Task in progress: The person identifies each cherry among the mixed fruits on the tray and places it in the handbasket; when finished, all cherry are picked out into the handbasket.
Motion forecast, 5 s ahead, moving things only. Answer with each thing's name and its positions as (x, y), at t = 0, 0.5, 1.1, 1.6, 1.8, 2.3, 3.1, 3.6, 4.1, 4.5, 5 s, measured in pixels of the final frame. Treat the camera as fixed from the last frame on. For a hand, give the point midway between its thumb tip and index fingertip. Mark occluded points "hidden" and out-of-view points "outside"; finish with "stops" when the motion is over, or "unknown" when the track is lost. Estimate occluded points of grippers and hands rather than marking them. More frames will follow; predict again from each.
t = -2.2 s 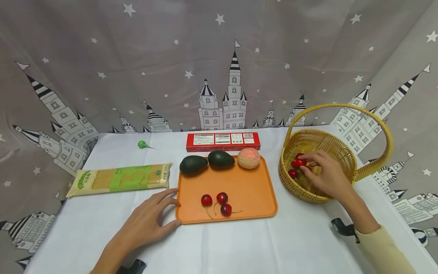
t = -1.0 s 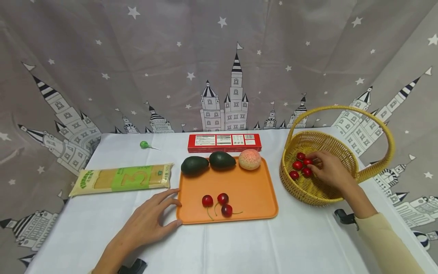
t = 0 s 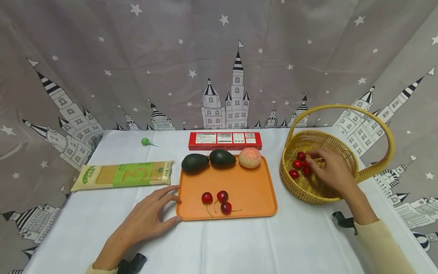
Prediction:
dark red cherry: (226, 207) (226, 207) (226, 207) (226, 207) (226, 207) (228, 211) (239, 199) (263, 185) (288, 174) (300, 171) (306, 171)
right hand: (298, 157) (283, 163) (246, 186) (225, 204) (220, 210) (219, 215) (230, 203) (253, 189) (277, 175) (288, 172) (292, 171)

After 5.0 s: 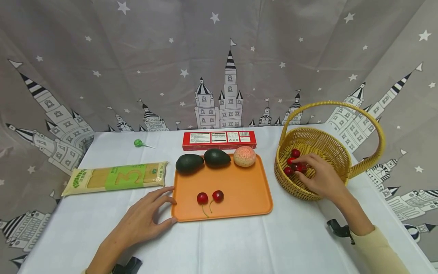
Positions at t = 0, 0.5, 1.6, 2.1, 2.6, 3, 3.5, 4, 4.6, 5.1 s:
dark red cherry: (300, 168) (300, 168) (294, 169) (290, 168) stops
right hand: (286, 169) (287, 169) (282, 169) (280, 169) (277, 165) (264, 172) (241, 182) (222, 193) (212, 198) (210, 201)

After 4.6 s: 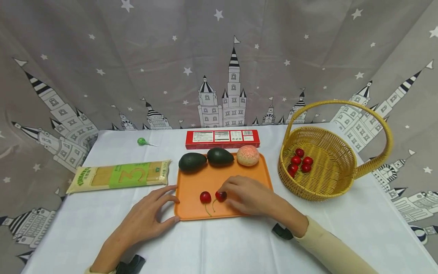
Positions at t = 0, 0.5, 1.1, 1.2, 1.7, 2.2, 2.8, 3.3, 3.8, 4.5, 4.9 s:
red cherry: (221, 196) (221, 196) (224, 197) (226, 195) (243, 182) (264, 174) (285, 168) (302, 168) (304, 170) (302, 171) (301, 173)
right hand: (215, 198) (213, 201) (214, 201) (215, 199) (233, 187) (254, 178) (277, 171) (292, 171) (293, 171) (292, 173) (292, 175)

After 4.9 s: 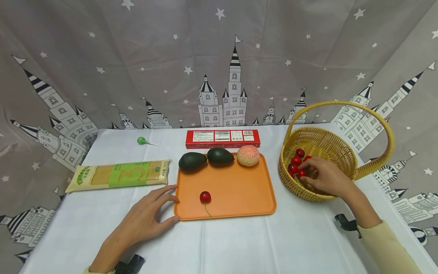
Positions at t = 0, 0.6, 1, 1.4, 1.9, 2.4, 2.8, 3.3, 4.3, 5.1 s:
red cherry: (205, 197) (205, 197) (205, 197) (205, 197) (205, 197) (205, 197) (205, 197) (205, 198) (213, 198) (248, 181)
right hand: (292, 175) (291, 176) (292, 171) (279, 169) (248, 181) (223, 193) (209, 199) (198, 202) (204, 202) (237, 186)

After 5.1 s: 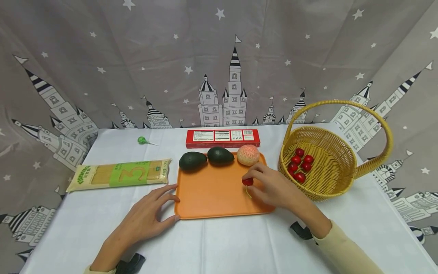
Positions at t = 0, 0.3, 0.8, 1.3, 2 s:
red cherry: (248, 180) (260, 174) (282, 169) (302, 167) hidden
right hand: (238, 185) (250, 179) (272, 171) (292, 169) unknown

